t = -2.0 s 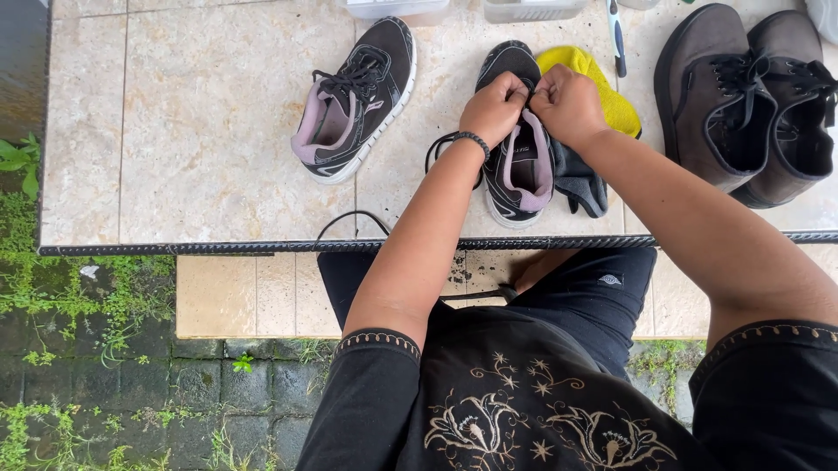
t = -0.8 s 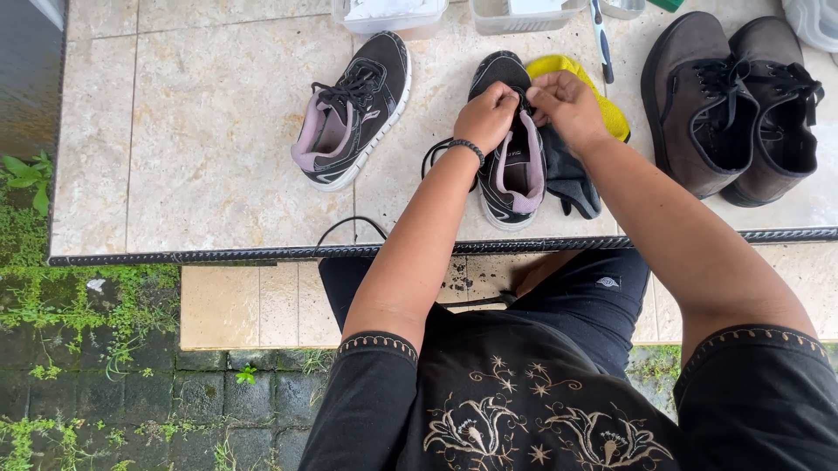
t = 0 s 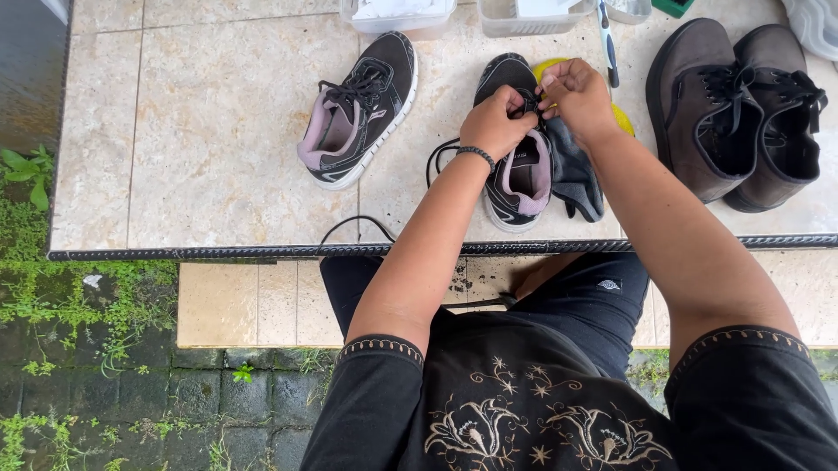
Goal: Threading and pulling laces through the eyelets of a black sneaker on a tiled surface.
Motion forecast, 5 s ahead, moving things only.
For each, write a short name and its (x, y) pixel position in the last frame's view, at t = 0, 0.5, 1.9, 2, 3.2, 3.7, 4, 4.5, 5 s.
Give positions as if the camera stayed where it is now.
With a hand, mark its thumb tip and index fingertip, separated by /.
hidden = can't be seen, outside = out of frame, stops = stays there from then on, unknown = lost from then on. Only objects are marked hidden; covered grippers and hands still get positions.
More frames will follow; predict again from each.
left hand: (533, 116)/(522, 108) (534, 119)/(525, 100) (539, 121)/(525, 103) (538, 122)/(525, 103) (517, 119)/(519, 107) (523, 110)/(522, 99) (516, 100)/(522, 100) (536, 101)/(538, 101) (535, 121)/(534, 106)
right hand: (544, 77)/(545, 79) (537, 98)/(538, 99) (540, 106)/(539, 104) (541, 107)/(540, 106) (551, 102)/(542, 103) (541, 99)/(538, 103) (550, 100)/(541, 103) (548, 99)/(543, 101) (558, 101)/(550, 103)

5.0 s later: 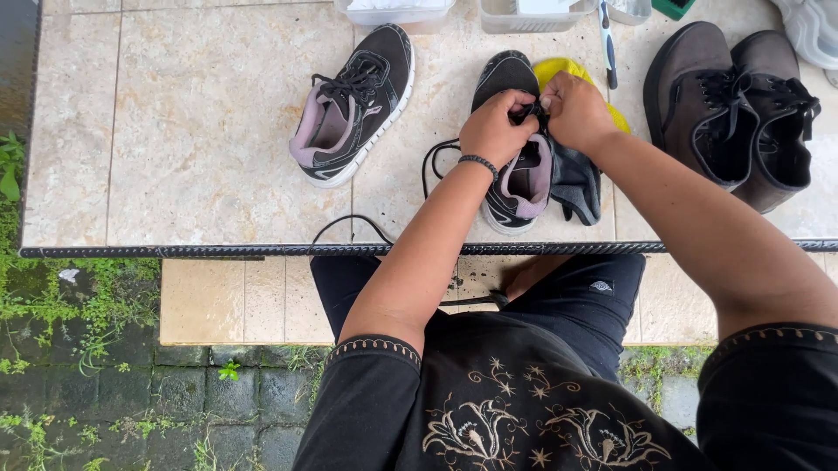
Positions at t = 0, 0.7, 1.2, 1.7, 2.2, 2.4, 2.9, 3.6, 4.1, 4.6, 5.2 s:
black shoelace: (537, 110) (535, 107) (540, 104) (546, 89) (546, 90) (549, 83) (552, 86) (565, 83) (573, 64) (565, 81) (556, 85)
left hand: (534, 121)/(533, 105) (539, 118)/(531, 100) (540, 118)/(531, 98) (543, 116)/(531, 102) (543, 116)/(533, 109) (533, 112)/(532, 107) (546, 94)/(549, 69) (537, 108)/(530, 116) (572, 75)/(579, 78) (559, 94)/(563, 111) (559, 130)/(543, 72)
right hand: (557, 100)/(549, 103) (552, 98)/(548, 100) (554, 91)/(551, 94) (574, 63)/(570, 61) (530, 97)/(543, 102) (546, 76)/(546, 76) (542, 91)/(546, 101) (595, 50)/(602, 53) (606, 39)/(609, 42) (657, 16)/(655, 26) (554, 83)/(551, 90)

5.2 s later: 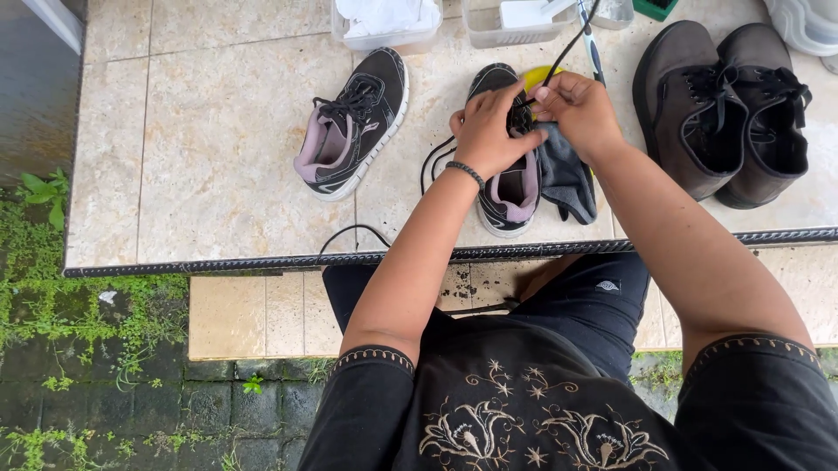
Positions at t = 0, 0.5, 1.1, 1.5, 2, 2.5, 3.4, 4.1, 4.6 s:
black shoelace: (538, 92) (563, 94) (543, 79) (547, 113) (549, 80) (539, 99) (521, 112) (497, 115) (488, 113)
left hand: (545, 134)/(526, 81) (536, 138)/(490, 86) (531, 140)/(460, 100) (541, 151)/(477, 102) (537, 150)/(478, 107) (524, 162)/(488, 114) (460, 127)/(470, 128) (449, 115)/(459, 133) (436, 84)/(444, 105)
right hand: (536, 90)/(534, 97) outside (562, 59)/(569, 60) (540, 91)/(556, 80) (567, 63)/(576, 69) (529, 118)/(534, 113) (520, 136)/(537, 104) (536, 130)/(534, 113) (531, 128)/(527, 117)

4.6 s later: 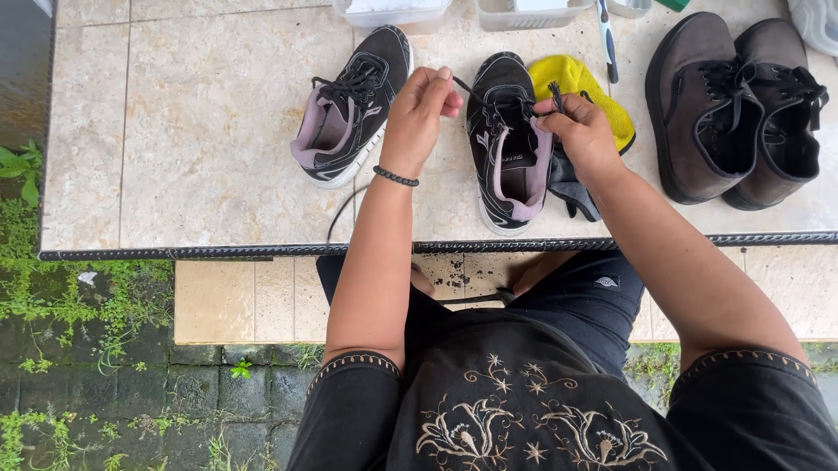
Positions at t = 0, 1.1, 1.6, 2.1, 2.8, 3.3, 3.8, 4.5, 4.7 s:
black shoelace: (498, 105) (570, 92) (544, 100) (516, 103) (516, 100) (522, 100) (529, 104) (537, 108) (536, 109)
left hand: (446, 72)/(453, 95) (562, 113)/(574, 52) (543, 150)/(524, 90) (414, 84)/(416, 85) (485, 141)/(477, 135) (479, 139)/(472, 136) (526, 115)/(515, 72) (528, 110)/(524, 110) (528, 104)/(524, 109)
right hand: (540, 122)/(536, 110) (557, 92)/(548, 112) (564, 94)/(565, 104) (601, 69)/(603, 77) (513, 125)/(534, 92) (526, 126)/(538, 92) (543, 96)/(533, 106) (553, 102)/(550, 111) (538, 118)/(545, 105)

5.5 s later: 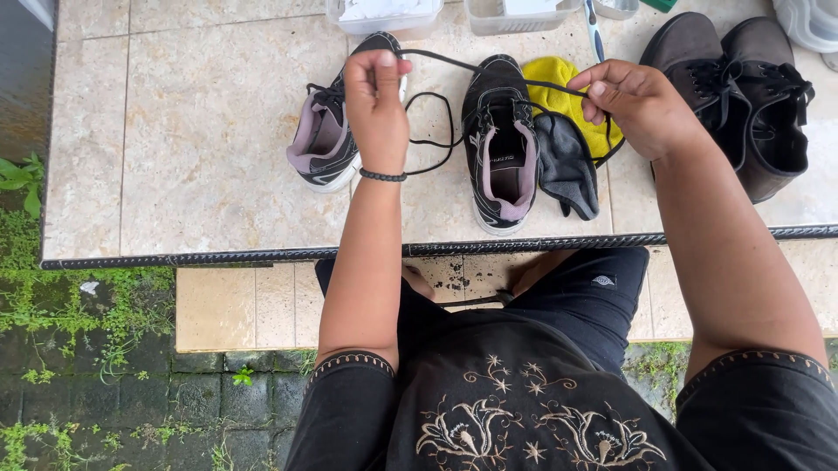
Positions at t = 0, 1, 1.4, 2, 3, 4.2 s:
black shoelace: (504, 76) (532, 93) (530, 83) (516, 126) (520, 146) (512, 154)
left hand: (384, 58)/(391, 61) (503, 100)/(499, 120) (440, 101)/(440, 124) (502, 128)/(498, 143) (514, 151)/(508, 158) (505, 158)/(504, 157)
right hand: (593, 87)/(573, 88) (565, 79)/(565, 90) (635, 52)/(629, 71) (532, 125)/(530, 129) (519, 161)/(524, 146) (513, 149)/(517, 158)

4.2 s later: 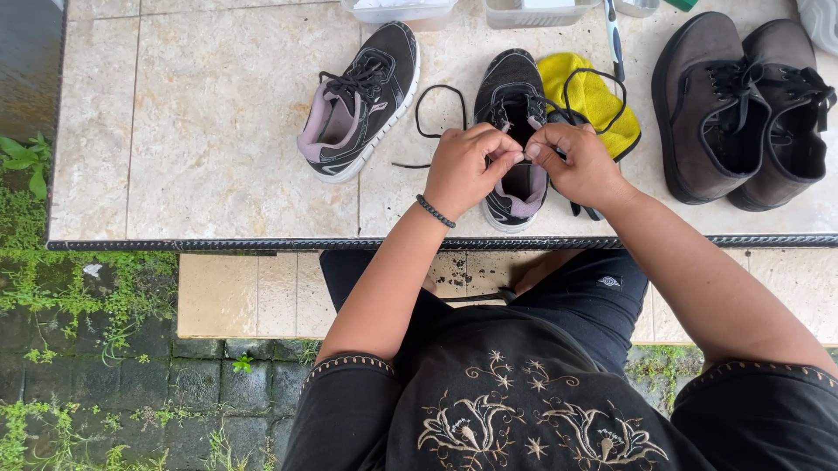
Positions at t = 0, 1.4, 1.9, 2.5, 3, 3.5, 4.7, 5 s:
black shoelace: (525, 150) (517, 158) (519, 160) (520, 150) (528, 159) (527, 98) (494, 111) (495, 111)
left hand: (518, 155)/(516, 153) (513, 164)/(510, 169) (517, 169)/(512, 174) (514, 152)/(515, 156) (524, 166)/(514, 170) (504, 124)/(499, 121) (484, 121)/(483, 126) (491, 113)/(496, 103)
right hand: (526, 145)/(529, 155) (518, 166)/(521, 163) (524, 165)/(523, 171) (521, 151)/(526, 147) (532, 164)/(531, 173) (537, 82)/(534, 84) (502, 110)/(505, 117) (499, 111)/(502, 116)

